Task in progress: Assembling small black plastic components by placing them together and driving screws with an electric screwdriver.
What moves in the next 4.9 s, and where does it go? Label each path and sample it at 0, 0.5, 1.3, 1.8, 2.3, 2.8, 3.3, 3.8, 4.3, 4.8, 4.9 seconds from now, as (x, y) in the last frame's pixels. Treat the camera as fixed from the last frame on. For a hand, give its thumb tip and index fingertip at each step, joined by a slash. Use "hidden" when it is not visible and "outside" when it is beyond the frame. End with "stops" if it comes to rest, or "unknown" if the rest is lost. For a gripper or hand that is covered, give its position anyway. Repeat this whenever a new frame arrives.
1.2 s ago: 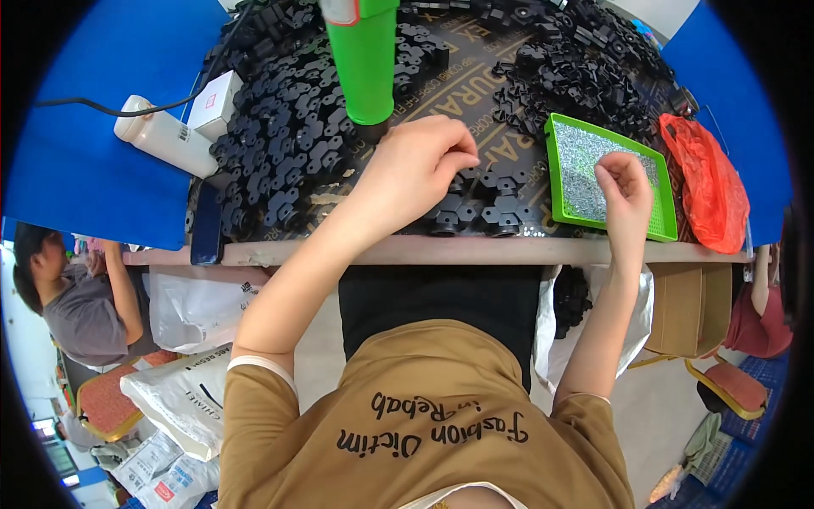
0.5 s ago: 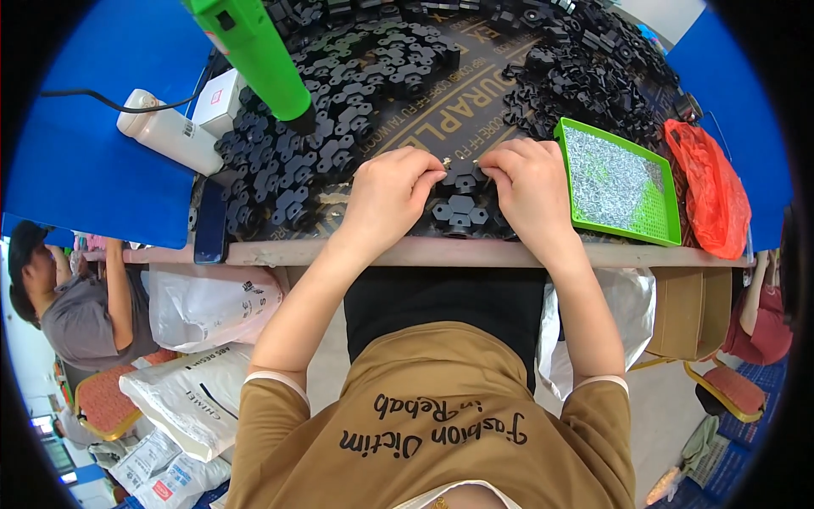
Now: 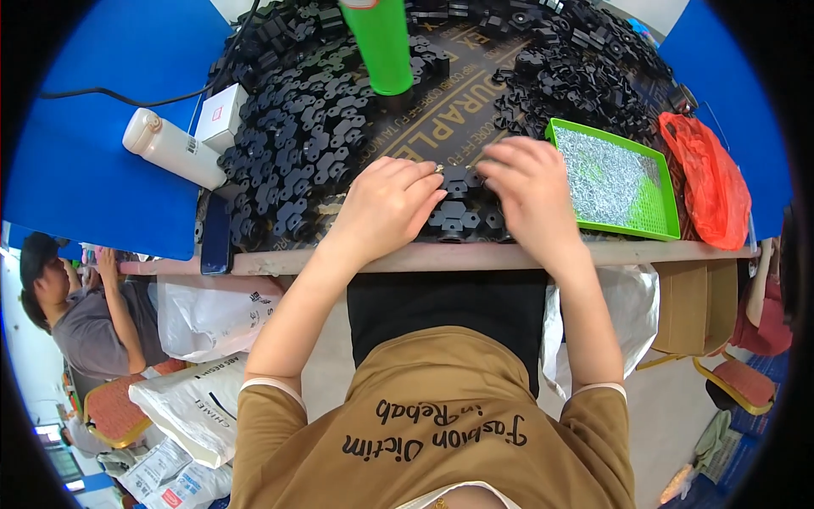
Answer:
small silver screw: hidden hidden (494, 155) (492, 189) hidden hidden hidden hidden hidden hidden hidden
small silver screw: hidden hidden (609, 169) (525, 171) (515, 165) hidden hidden hidden hidden hidden hidden
small silver screw: hidden hidden hidden hidden hidden hidden hidden (584, 165) (472, 226) (494, 264) (503, 275)
small silver screw: hidden hidden hidden hidden hidden hidden hidden (595, 171) (528, 214) hidden hidden
left hand: (437, 192)/(441, 178) (574, 180)/(577, 178) (489, 147)/(485, 141) (484, 186)/(479, 180) (495, 190)/(490, 159) (532, 169)/(533, 151) (571, 167)/(568, 166) (575, 161)/(567, 157) (462, 222)/(460, 221) (483, 264)/(478, 264) (498, 276)/(493, 276)
right hand: (499, 179)/(490, 165) (588, 184)/(588, 174) (614, 173)/(610, 167) (537, 170)/(536, 163) (529, 165)/(525, 159) (585, 178)/(581, 165) (591, 179)/(590, 175) (598, 179)/(596, 171) (540, 215)/(541, 209) (517, 261)/(520, 245) (500, 281)/(509, 270)

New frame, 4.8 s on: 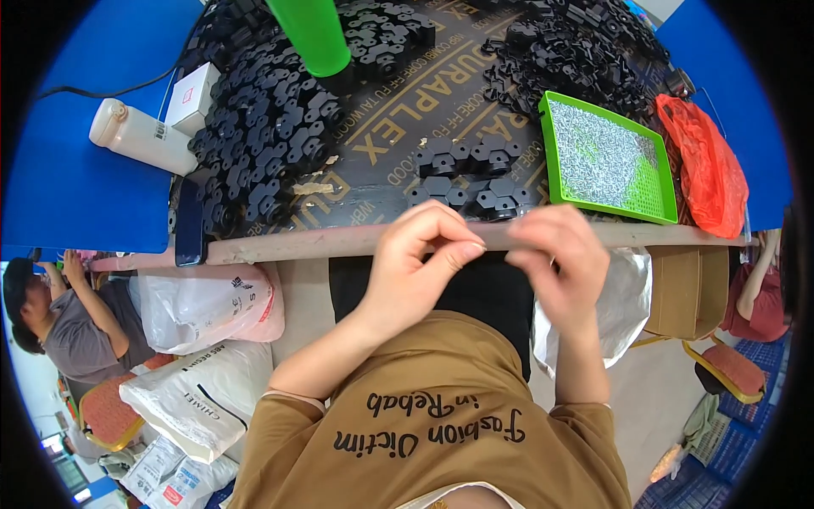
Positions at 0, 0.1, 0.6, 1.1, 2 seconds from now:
small silver screw: (486, 247) (496, 259) (491, 199) (476, 195) hidden
left hand: (474, 247)/(469, 246) (490, 260)/(485, 260) (453, 268)/(468, 268) (445, 215)/(456, 211) (582, 165)/(582, 157)
right hand: (511, 244)/(515, 227) (492, 266)/(504, 254) (504, 201)/(506, 198) (495, 202)/(492, 193) (606, 162)/(604, 156)

